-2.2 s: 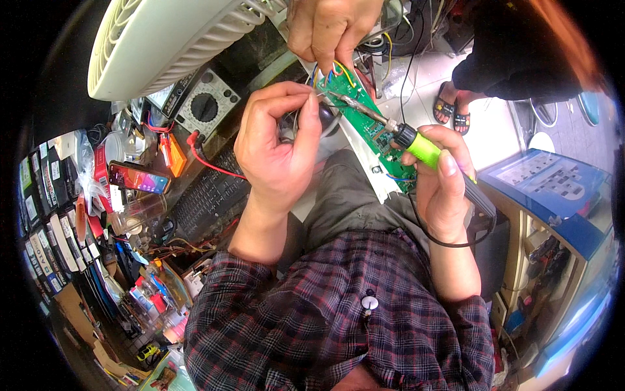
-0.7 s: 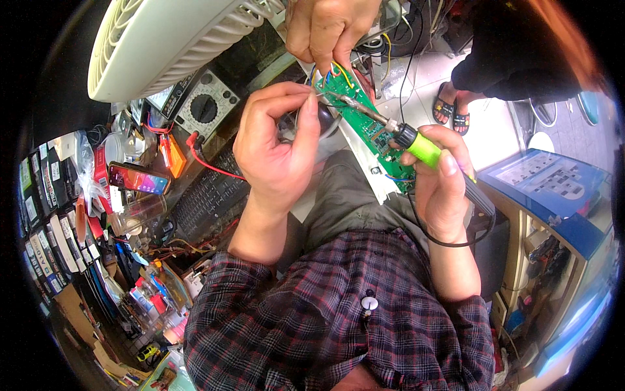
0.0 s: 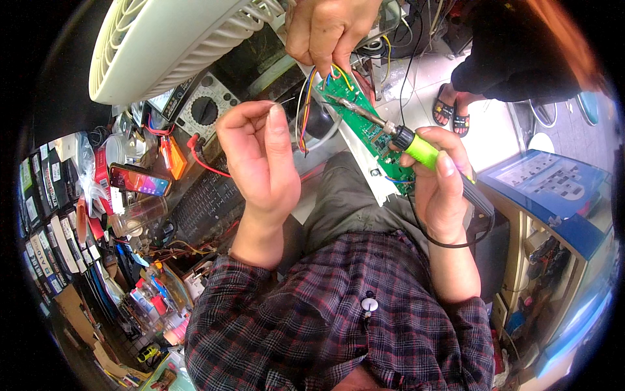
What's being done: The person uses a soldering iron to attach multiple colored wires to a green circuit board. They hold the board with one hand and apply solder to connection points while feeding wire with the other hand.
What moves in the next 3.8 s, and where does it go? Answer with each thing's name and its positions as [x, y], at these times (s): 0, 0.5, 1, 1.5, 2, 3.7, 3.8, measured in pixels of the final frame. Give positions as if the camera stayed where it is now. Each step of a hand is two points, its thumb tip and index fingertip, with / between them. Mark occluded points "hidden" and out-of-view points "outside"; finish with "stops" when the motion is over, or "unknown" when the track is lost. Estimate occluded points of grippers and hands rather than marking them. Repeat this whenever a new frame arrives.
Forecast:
thin silver solder wire: [281, 104] [275, 106] [300, 105] [308, 105] stops
left hand: [273, 114]/[263, 106] [269, 114]/[265, 109] [287, 115]/[280, 105] [299, 117]/[292, 111] stops

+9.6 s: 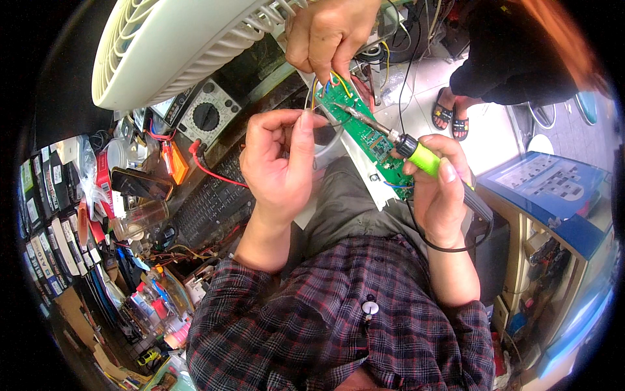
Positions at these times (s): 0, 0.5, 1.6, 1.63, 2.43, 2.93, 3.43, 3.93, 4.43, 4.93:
green and black soldering iron: [419, 154] hidden [453, 191] [434, 167] [430, 218] [446, 206] [456, 204] [488, 203] [481, 208] [482, 209]
thin silver solder wire: [314, 109] [314, 108] hidden hidden [408, 234] [410, 227] [402, 224] [419, 225] [424, 228] [428, 228]
left hand: [307, 118]/[298, 115] [306, 119]/[298, 114] [315, 213]/[310, 208] [327, 220]/[321, 214] [401, 243]/[397, 230] [390, 234]/[386, 224] [362, 227]/[356, 220] [341, 313]/[315, 310] outside outside

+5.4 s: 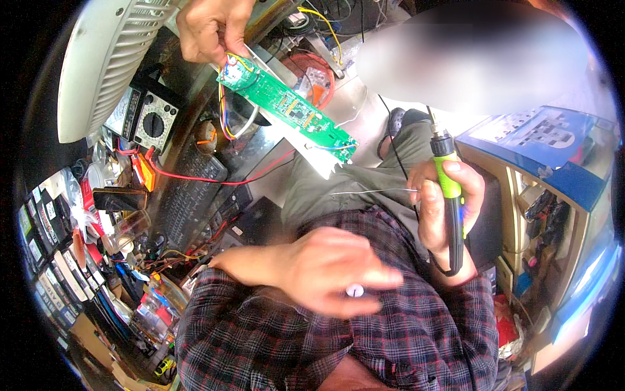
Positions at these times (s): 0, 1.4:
green and black soldering iron: [446, 162] [467, 218]
thin silver solder wire: [374, 191] [173, 212]
left hand: [372, 295]/[390, 280] [173, 212]/[184, 203]
right hand: [417, 188]/[438, 164] [450, 246]/[436, 203]

